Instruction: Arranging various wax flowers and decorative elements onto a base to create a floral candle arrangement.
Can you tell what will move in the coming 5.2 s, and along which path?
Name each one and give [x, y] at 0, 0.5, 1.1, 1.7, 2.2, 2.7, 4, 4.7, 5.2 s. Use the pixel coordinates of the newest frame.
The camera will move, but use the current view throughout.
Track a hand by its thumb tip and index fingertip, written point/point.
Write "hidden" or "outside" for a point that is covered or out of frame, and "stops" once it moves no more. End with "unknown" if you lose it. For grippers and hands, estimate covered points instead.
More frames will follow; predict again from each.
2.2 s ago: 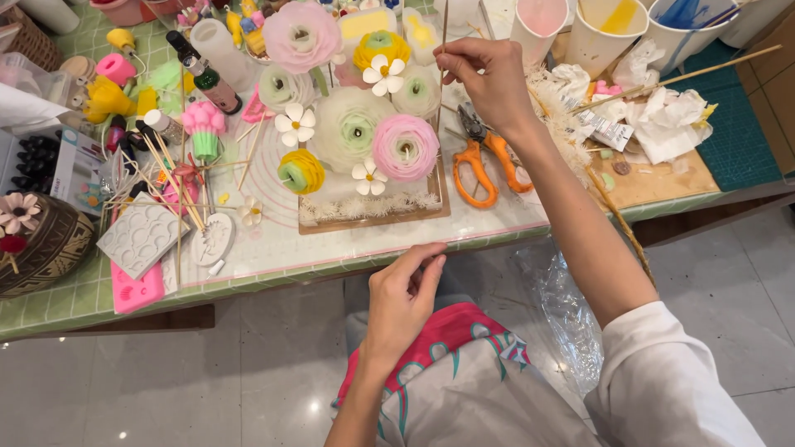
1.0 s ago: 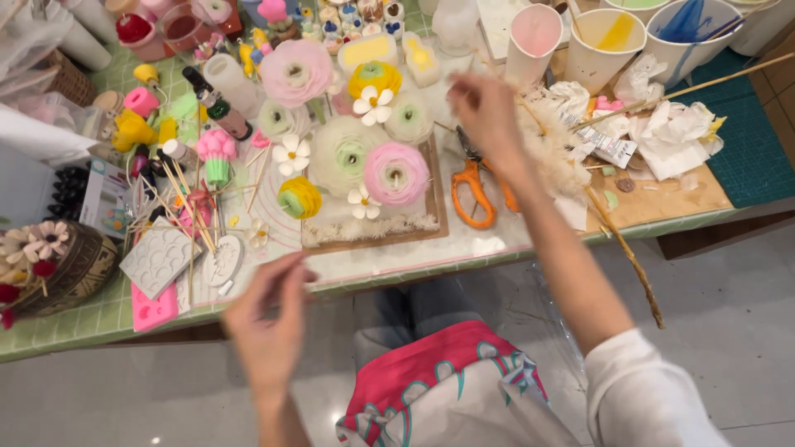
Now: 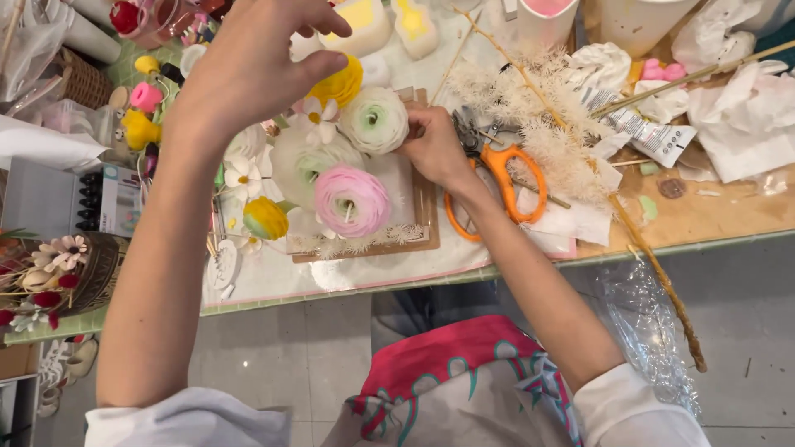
pale green wax ranunculus flower: [374, 120] [382, 114] [383, 116] [382, 114] [382, 109] [426, 75] [381, 115] [392, 97] [372, 107]
small white five-petal wax flower: [316, 119] [328, 126] [343, 145] [326, 125] stops
left hand: [335, 65]/[331, 31] [362, 137]/[343, 117] [363, 117]/[348, 120] [348, 82]/[366, 46] [342, 87]/[362, 60] [339, 87]/[359, 61] [342, 91]/[360, 62] [338, 90]/[356, 61] [335, 91]/[355, 60]
right hand: [384, 147]/[381, 127] [384, 141]/[382, 121] [386, 138]/[383, 118] [389, 137]/[382, 117] [390, 134]/[385, 114] [408, 109]/[407, 98] [398, 132]/[399, 117] [405, 125]/[403, 110] [387, 126]/[384, 107]

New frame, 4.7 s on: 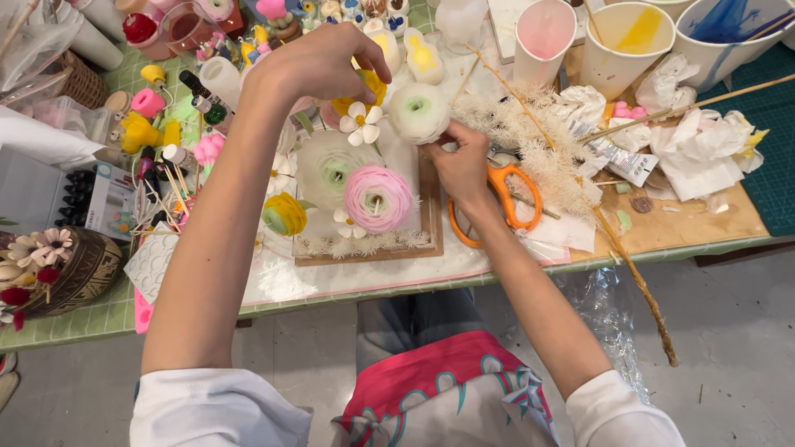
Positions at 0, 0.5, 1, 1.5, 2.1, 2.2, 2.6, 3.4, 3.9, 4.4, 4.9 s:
pale green wax ranunculus flower: [419, 112] [406, 117] [406, 110] [403, 114] [401, 117] [401, 117] [452, 84] [363, 351] [403, 301] [455, 285] [463, 280]
orange-handled scissors: [501, 190] [501, 190] [501, 190] [501, 190] [501, 190] [501, 190] [501, 190] [491, 200] [568, 229] [589, 301] [588, 297]
yellow wax ranunculus flower: [360, 91] [359, 88] [356, 93] [353, 94] [352, 97] [353, 97] [361, 94] [366, 134] stops
left hand: [368, 102]/[385, 79] [366, 102]/[385, 78] [370, 102]/[382, 82] [364, 105]/[378, 79] [363, 104]/[378, 81] [364, 104]/[378, 80] [381, 95]/[389, 68] [379, 362]/[347, 307] [396, 304]/[380, 274] [462, 290]/[436, 261] [480, 283]/[446, 258]
right hand: [420, 141]/[418, 127] [407, 139]/[405, 122] [406, 134]/[404, 113] [399, 138]/[398, 117] [398, 140]/[396, 117] [399, 139]/[397, 119] [425, 122]/[427, 105] [494, 237]/[510, 170] [538, 234]/[544, 234] [550, 297]/[560, 309] [539, 291]/[578, 312]

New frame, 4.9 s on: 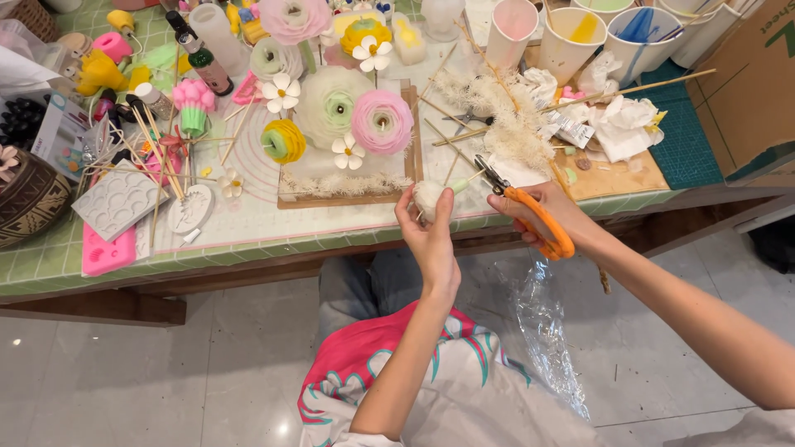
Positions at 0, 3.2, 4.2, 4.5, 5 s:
pale green wax ranunculus flower: [430, 199] [399, 78] [407, 81] stops
orange-handled scissors: [527, 211] [515, 158] stops
yellow wax ranunculus flower: [365, 36] [382, 30] outside outside [410, 2]
left hand: [445, 196]/[415, 184] [392, 40]/[393, 31] [410, 62]/[399, 45] [411, 73]/[400, 68] [422, 36]/[417, 40]
right hand: [491, 199]/[520, 219] [389, 97]/[393, 82] stops

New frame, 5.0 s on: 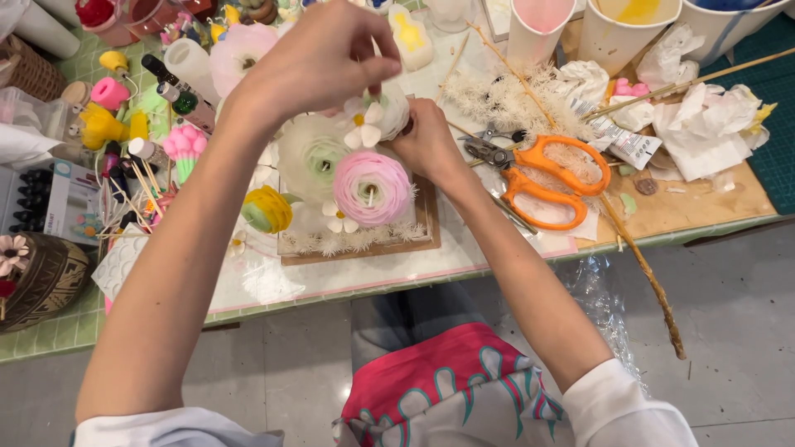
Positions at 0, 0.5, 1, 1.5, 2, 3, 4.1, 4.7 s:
pale green wax ranunculus flower: [393, 112] [391, 110] [382, 118] [380, 133] [383, 127] stops
thin wooden skewer: [457, 57] [457, 57] [457, 57] [457, 57] [457, 57] [433, 60] [418, 86] [447, 80]
yellow wax ranunculus flower: [358, 58] [362, 62] [350, 75] [337, 95] [346, 83] [354, 75] [355, 75] [343, 95]
left hand: [392, 77]/[389, 78] [377, 53]/[372, 37] [364, 89]/[352, 51] [362, 76]/[346, 60] [357, 80]/[357, 55] [363, 84]/[357, 59] [362, 86]/[355, 56] [333, 41]/[343, 19]
right hand: [372, 140]/[377, 120] [374, 141]/[379, 122] [383, 138]/[371, 126] [376, 152]/[375, 139] [490, 118]/[485, 90] [426, 132]/[426, 123] [420, 140]/[417, 134] [446, 142]/[449, 119]

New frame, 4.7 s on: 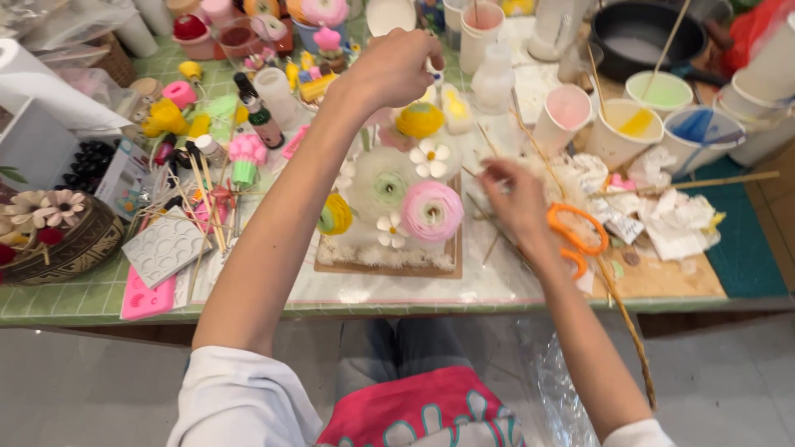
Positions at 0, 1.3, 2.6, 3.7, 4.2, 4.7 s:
pale green wax ranunculus flower: [445, 158] [458, 143] [529, 164] [392, 318] [442, 318] [488, 319]
orange-handled scissors: [569, 236] [569, 236] [569, 236] [577, 189] [561, 350] [560, 356]
yellow wax ranunculus flower: [420, 120] [424, 110] [436, 117] [436, 117] hidden hidden
left hand: [425, 79]/[435, 66] [424, 127]/[446, 100] [544, 212]/[547, 94] [358, 288]/[409, 271] [446, 304]/[440, 270] [510, 321]/[479, 275]
right hand: [485, 177]/[491, 160] [438, 169]/[443, 157] [542, 196]/[520, 198] [558, 215]/[571, 165] [528, 366]/[538, 308] [526, 379]/[539, 313]

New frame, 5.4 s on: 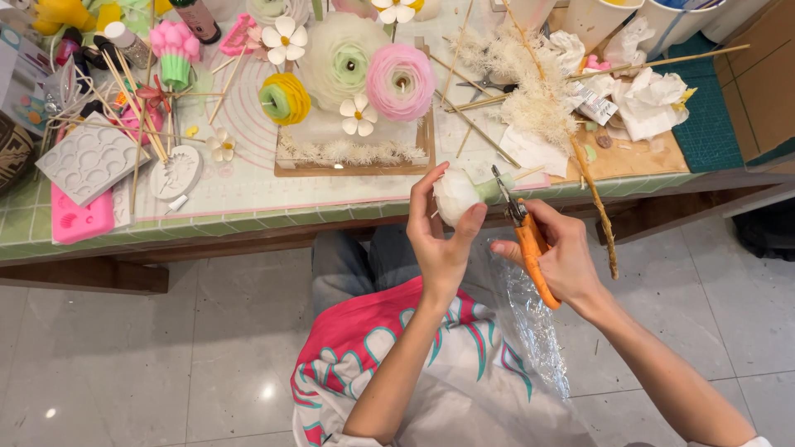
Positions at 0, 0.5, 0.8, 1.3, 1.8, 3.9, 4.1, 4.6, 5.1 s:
pale green wax ranunculus flower: [457, 196] [484, 208] [491, 216] [493, 213] [479, 209] [442, 5] [427, 21] [415, 27] [401, 29]
orange-handled scissors: [527, 240] [546, 252] [551, 249] [550, 244] [546, 233] [524, 119] stops
left hand: [484, 208]/[445, 167] [510, 226]/[477, 180] [496, 237]/[503, 209] [498, 225]/[515, 219] [490, 228]/[481, 195] outside outside outside outside
right hand: [494, 252]/[509, 215] [564, 245]/[506, 253] [570, 246]/[516, 253] [547, 244]/[517, 243] [558, 209]/[508, 226] [418, 32]/[421, 9] [408, 44]/[409, 26] [399, 48]/[403, 28] [392, 52]/[396, 25]

